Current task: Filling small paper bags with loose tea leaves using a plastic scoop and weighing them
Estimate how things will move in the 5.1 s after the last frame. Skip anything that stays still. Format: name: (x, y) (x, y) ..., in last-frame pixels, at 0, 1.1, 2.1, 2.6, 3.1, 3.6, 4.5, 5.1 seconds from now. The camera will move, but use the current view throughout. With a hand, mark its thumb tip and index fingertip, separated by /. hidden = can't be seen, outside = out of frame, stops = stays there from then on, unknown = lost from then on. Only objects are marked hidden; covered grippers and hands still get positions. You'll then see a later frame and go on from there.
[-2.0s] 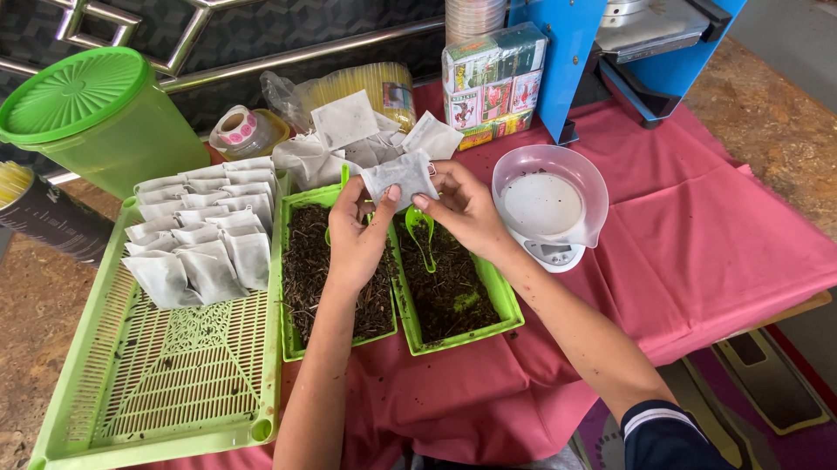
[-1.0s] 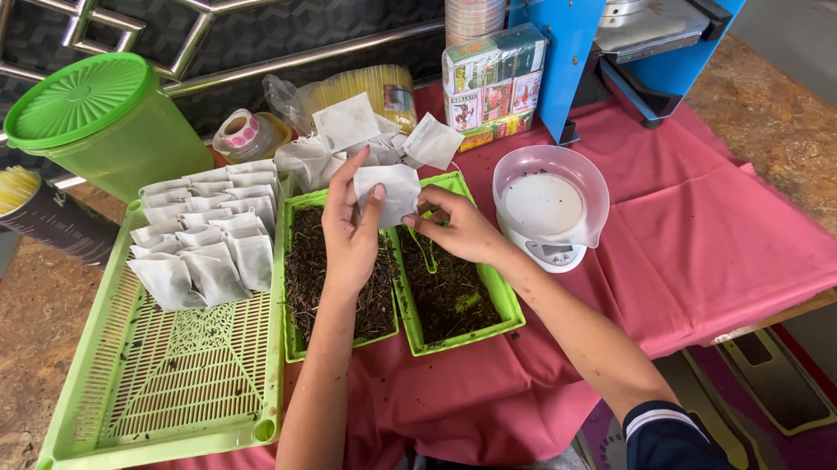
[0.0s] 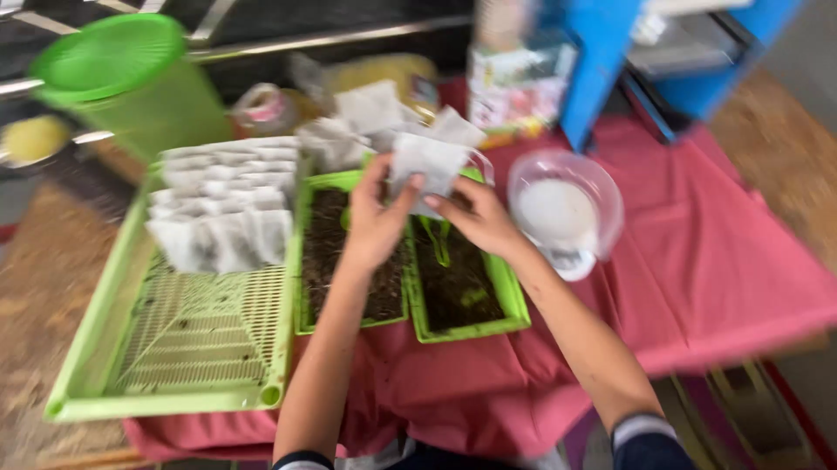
filled white tea bag: (425, 171) (240, 261) (250, 254) stops
white drawstring tea bag: (369, 107) (369, 107) (369, 107) (369, 107) (377, 125) (388, 198) (405, 212) (405, 221)
left hand: (418, 179)/(411, 154) (246, 288)/(221, 273) (243, 278)/(222, 269) (324, 177)/(315, 166) (365, 140)/(346, 94) (379, 149)/(361, 199) (401, 220)/(400, 198) (406, 224)/(394, 242)
right hand: (422, 198)/(424, 195) (250, 249)/(250, 246) (290, 178)/(292, 179) (403, 161)/(398, 150) (385, 130)/(385, 127) (394, 216)/(390, 167) (419, 219)/(414, 203) (411, 249)/(407, 204)

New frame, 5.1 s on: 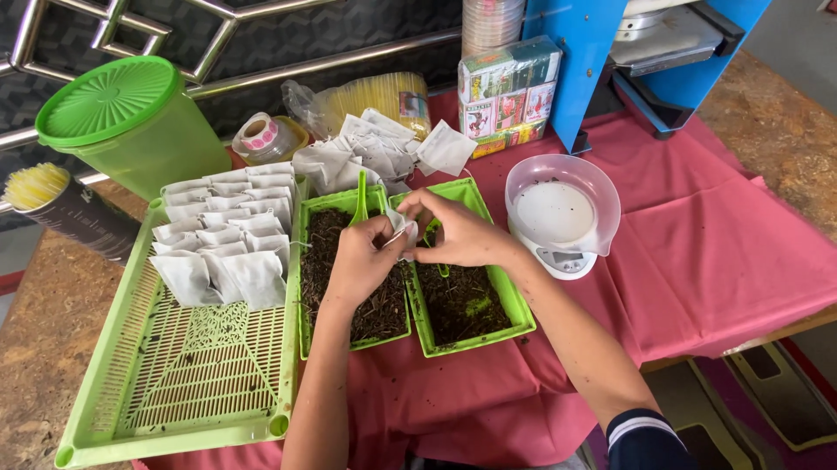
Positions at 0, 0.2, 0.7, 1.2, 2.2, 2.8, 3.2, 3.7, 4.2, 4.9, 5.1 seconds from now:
white drawstring tea bag: (402, 230) (407, 231) (407, 239) (412, 221) (307, 208) (322, 217) (347, 204) (351, 221) (356, 208) (370, 209) (371, 213)
left hand: (402, 233)/(393, 251) (408, 239)/(409, 249) (407, 246)/(396, 261) (427, 248)/(407, 195) (300, 198)/(309, 193) (298, 209)/(316, 195) (328, 201)/(329, 195) (351, 201)/(340, 205) (336, 200)/(337, 181) (352, 203)/(350, 198) (351, 203)/(353, 195)
right hand: (409, 256)/(402, 213) (416, 250)/(400, 211) (417, 240)/(399, 220) (420, 220)/(412, 202) (368, 191)/(364, 182) (358, 194)/(365, 170) (350, 193)/(353, 181) (369, 197)/(356, 185) (372, 210)/(353, 188) (380, 211)/(374, 183) (385, 219)/(379, 209)

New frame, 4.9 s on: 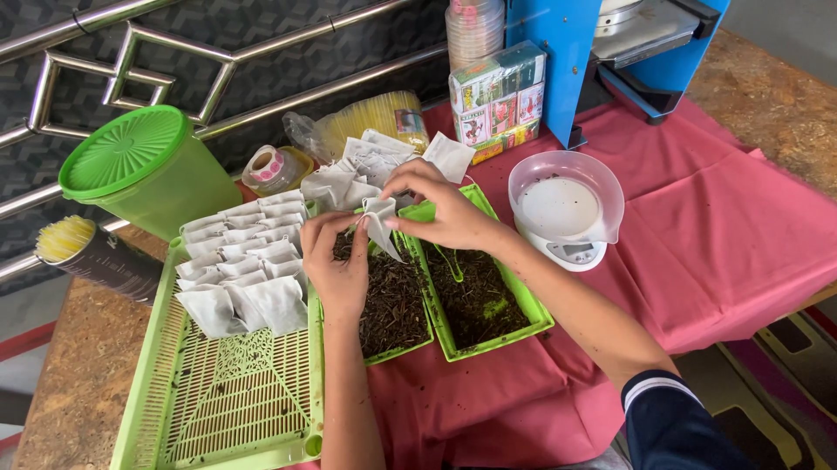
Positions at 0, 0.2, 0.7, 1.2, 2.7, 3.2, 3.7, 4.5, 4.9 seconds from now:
white drawstring tea bag: (381, 223) (382, 226) (383, 243) (380, 248) (378, 241) (362, 238) (340, 227) (310, 236) (310, 236)
green plastic scoop: (363, 228) (363, 228) (363, 228) (363, 228) (363, 228) (363, 228) (363, 228) (358, 267) (376, 290)
left hand: (362, 219)/(360, 215) (361, 219)/(363, 212) (358, 220)/(358, 216) (357, 220)/(359, 203) (360, 223)/(360, 217) (333, 223)/(335, 218) (314, 223)/(314, 217) (285, 228)/(282, 227) (288, 229)/(285, 228)
right hand: (390, 224)/(381, 198) (395, 231)/(389, 222) (393, 261)/(391, 240) (388, 247)/(387, 238) (393, 231)/(386, 229) (384, 226)/(374, 226) (388, 177)/(358, 171) (365, 261)/(350, 257) (393, 297)/(374, 288)

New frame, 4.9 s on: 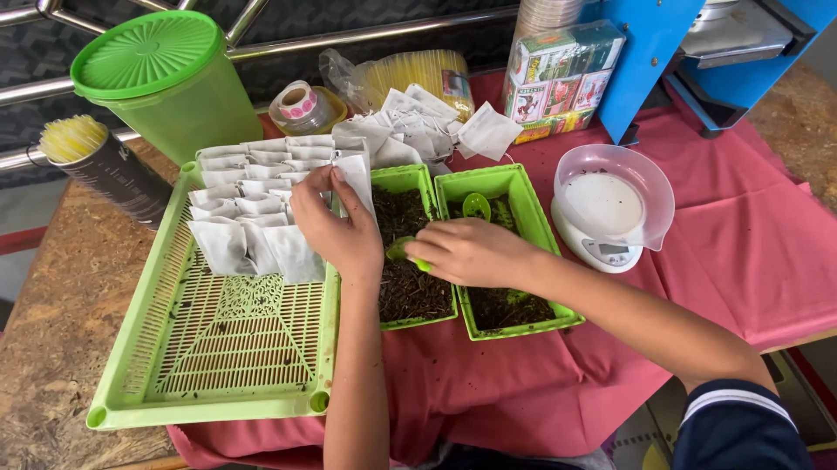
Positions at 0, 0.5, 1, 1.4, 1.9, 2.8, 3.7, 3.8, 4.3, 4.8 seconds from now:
white drawstring tea bag: (354, 184) (363, 178) (379, 185) (384, 186) (453, 211) (476, 220) (460, 218) (460, 216) (459, 227) (452, 226)
green plastic scoop: (408, 255) (398, 187) (403, 191) (433, 178) (520, 190) (522, 193) (533, 193) (539, 190) (534, 197) (530, 188)
left hand: (332, 172)/(330, 171) (342, 173)/(339, 168) (355, 175)/(354, 169) (369, 175)/(375, 160) (445, 202)/(453, 199) (474, 208)/(477, 204) (475, 231)/(463, 172) (474, 232)/(462, 174) (475, 231)/(465, 176) (470, 226)/(455, 175)
right hand: (424, 265)/(406, 252) (407, 184)/(394, 174) (398, 197)/(403, 205) (437, 177)/(432, 185) (523, 175)/(521, 180) (492, 195)/(488, 199) (503, 202)/(500, 186) (508, 197)/(507, 181) (509, 207)/(501, 189) (523, 194)/(518, 175)

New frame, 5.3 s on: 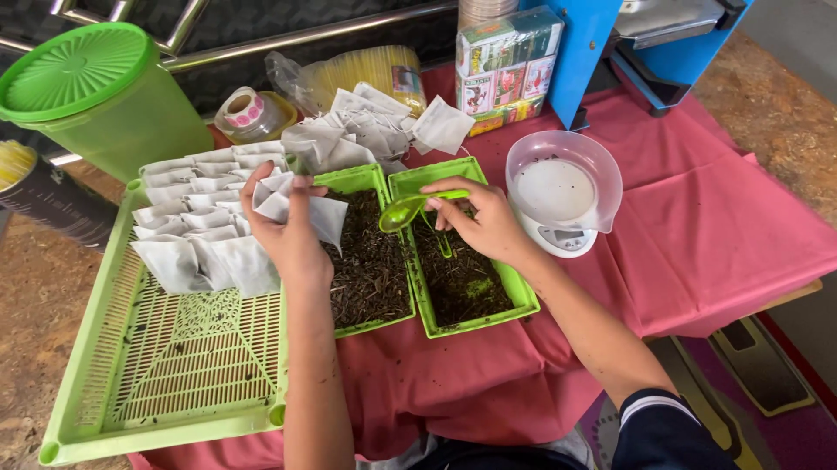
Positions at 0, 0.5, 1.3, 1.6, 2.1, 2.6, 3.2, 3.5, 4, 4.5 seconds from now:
white drawstring tea bag: (307, 210) (309, 207) (326, 194) (348, 199) (390, 224) (388, 225) (391, 224) (385, 224) (375, 219) (368, 206)
green plastic scoop: (415, 208) (365, 189) (371, 193) (404, 189) (436, 189) (423, 196) (416, 204) (407, 201) (408, 186) (419, 159)
left hand: (299, 180)/(264, 169) (308, 176)/(280, 160) (342, 204)/(313, 159) (363, 204)/(333, 151) (397, 231)/(391, 179) (404, 235)/(389, 176) (398, 238)/(389, 181) (398, 233)/(381, 179) (394, 217)/(369, 167) (391, 208)/(351, 153)
right hand: (434, 203)/(423, 188) (378, 184)/(361, 177) (370, 188)/(372, 201) (420, 162)/(418, 174) (457, 165)/(453, 177) (442, 178)/(435, 184) (418, 209)/(403, 202) (419, 209)/(402, 193) (428, 194)/(411, 173) (445, 176)/(434, 150)

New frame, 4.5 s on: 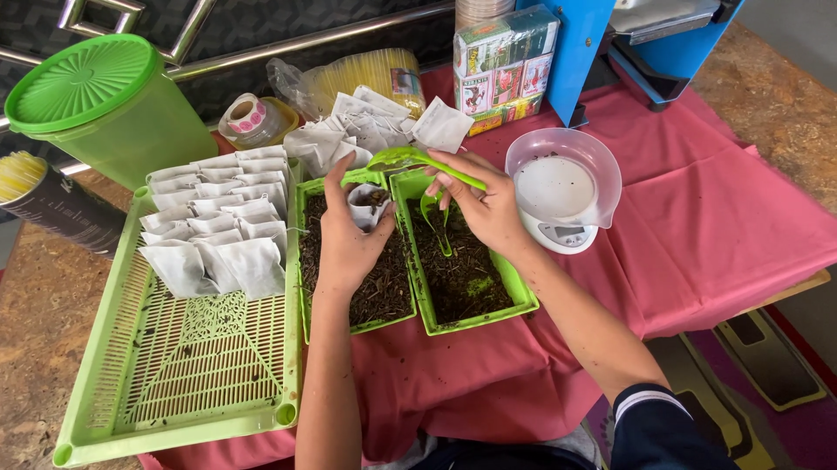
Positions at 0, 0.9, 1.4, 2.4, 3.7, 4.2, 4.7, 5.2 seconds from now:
white drawstring tea bag: (368, 208) (360, 216) (380, 226) (388, 216) (387, 209) (383, 215) (390, 221) (396, 229)
green plastic scoop: (416, 161) (418, 163) (419, 167) (425, 178) (440, 202) (431, 216) (432, 215) (435, 209)
translucent green plastic scoop: (438, 219) (438, 219) (438, 219) (438, 219) (438, 219) (438, 219) (448, 243) (456, 263)
left hand: (390, 209)/(350, 155) (362, 192)/(339, 149) (360, 187)/(369, 166) (405, 220)/(384, 204) (380, 199)/(385, 190) (370, 198)/(371, 197) (416, 229)/(387, 205) (411, 247)/(399, 208)
right hand: (442, 176)/(430, 151) (445, 172)/(434, 153) (443, 174)/(432, 153) (444, 174)/(432, 160) (452, 187)/(442, 190) (427, 227)/(447, 230) (431, 209)/(432, 207) (434, 262)/(447, 268)

